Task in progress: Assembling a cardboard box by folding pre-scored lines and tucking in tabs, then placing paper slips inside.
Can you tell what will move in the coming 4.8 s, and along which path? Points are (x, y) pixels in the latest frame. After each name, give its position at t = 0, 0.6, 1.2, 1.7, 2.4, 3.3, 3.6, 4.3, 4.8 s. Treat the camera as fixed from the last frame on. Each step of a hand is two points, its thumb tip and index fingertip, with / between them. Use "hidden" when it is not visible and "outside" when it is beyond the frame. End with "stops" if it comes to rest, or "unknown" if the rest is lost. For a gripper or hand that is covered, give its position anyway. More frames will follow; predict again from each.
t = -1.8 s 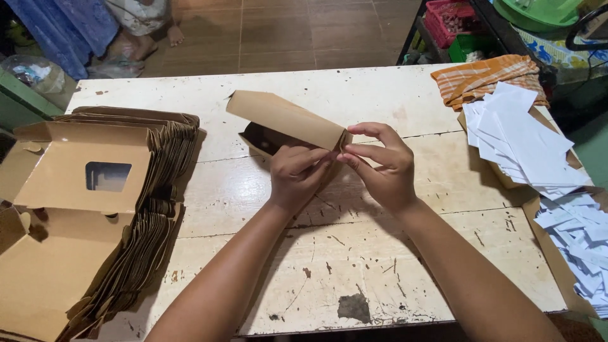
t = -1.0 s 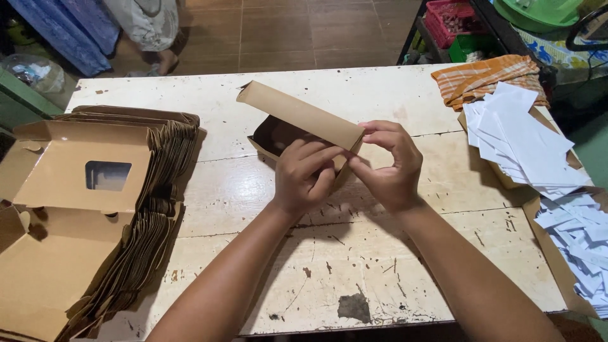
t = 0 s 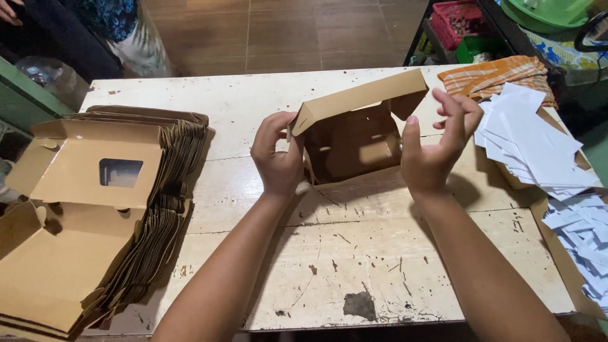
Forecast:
brown cardboard box with window: (353, 128) (390, 125) (384, 122) (388, 122) (392, 122) (380, 123) (348, 133) (356, 144) (351, 145)
left hand: (298, 121)/(299, 116) (333, 148)/(337, 139) (335, 151)/(339, 143) (337, 148)/(335, 144) (343, 151)/(340, 146) (348, 159)/(340, 122) (295, 120)/(298, 102) (312, 155)/(318, 123) (314, 144)/(316, 123)
right hand: (411, 118)/(434, 92) (355, 150)/(362, 152) (352, 147)/(355, 151) (353, 148)/(354, 154) (358, 142)/(362, 152) (358, 142)/(363, 139) (397, 115)/(430, 92) (383, 150)/(378, 130) (358, 144)/(358, 128)

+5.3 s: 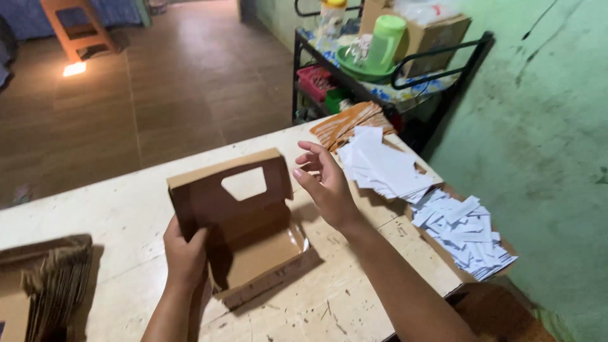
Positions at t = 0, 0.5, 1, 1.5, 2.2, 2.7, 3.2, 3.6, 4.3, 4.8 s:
brown cardboard box with window: (242, 223) (234, 221) (233, 224) (247, 224) (255, 213) (254, 210) (250, 207) (231, 215) (230, 213) (241, 216)
white paper sheet: (385, 163) (378, 157) (380, 157) (357, 126) (257, 246) (260, 244) (265, 234) (248, 245) stops
narrow white paper strip: hidden hidden hidden hidden hidden hidden hidden hidden (491, 217) (441, 196)
left hand: (205, 227)/(203, 212) (204, 228)/(200, 221) (205, 227)/(202, 224) (208, 228)/(207, 212) (216, 227)/(213, 222) (215, 229)/(211, 224) (217, 226)/(215, 210) (218, 227)/(207, 209) (209, 220)/(182, 203) (213, 226)/(204, 211)
right hand: (298, 171)/(299, 146) (384, 169)/(388, 165) (388, 176)/(388, 184) (349, 145)/(353, 144) (217, 326)/(245, 291) (220, 294)/(241, 288) (238, 298)/(236, 265) (272, 274)/(272, 249) (468, 223)/(454, 213) (456, 198)/(451, 198)

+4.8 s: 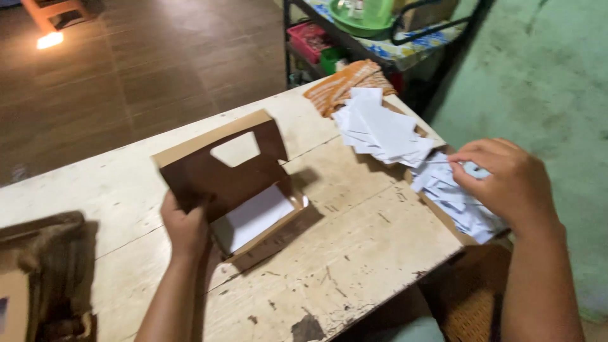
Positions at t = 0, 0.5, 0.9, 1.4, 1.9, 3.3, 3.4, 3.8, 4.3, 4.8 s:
brown cardboard box with window: (236, 188) (243, 180) (245, 182) (242, 180) (241, 184) (258, 166) (257, 166) (260, 170) stops
narrow white paper strip: (443, 161) (138, 253) (175, 245) (174, 245) (174, 245) hidden hidden hidden hidden hidden
left hand: (208, 199)/(198, 185) (209, 197)/(206, 188) (214, 194)/(208, 189) (212, 196)/(202, 191) (200, 189)/(188, 171) (219, 196)/(199, 164) (220, 196)/(200, 164) (224, 202)/(209, 167) (221, 211)/(220, 173) (223, 200)/(219, 175)
right hand: (456, 163)/(451, 163) (241, 209)/(242, 209) (251, 224)/(256, 221) (276, 226)/(281, 182) (289, 201)/(293, 159) (271, 193)/(258, 154) (270, 194)/(258, 156) (266, 203)/(255, 166) (256, 213)/(242, 170) (245, 219)/(243, 176)

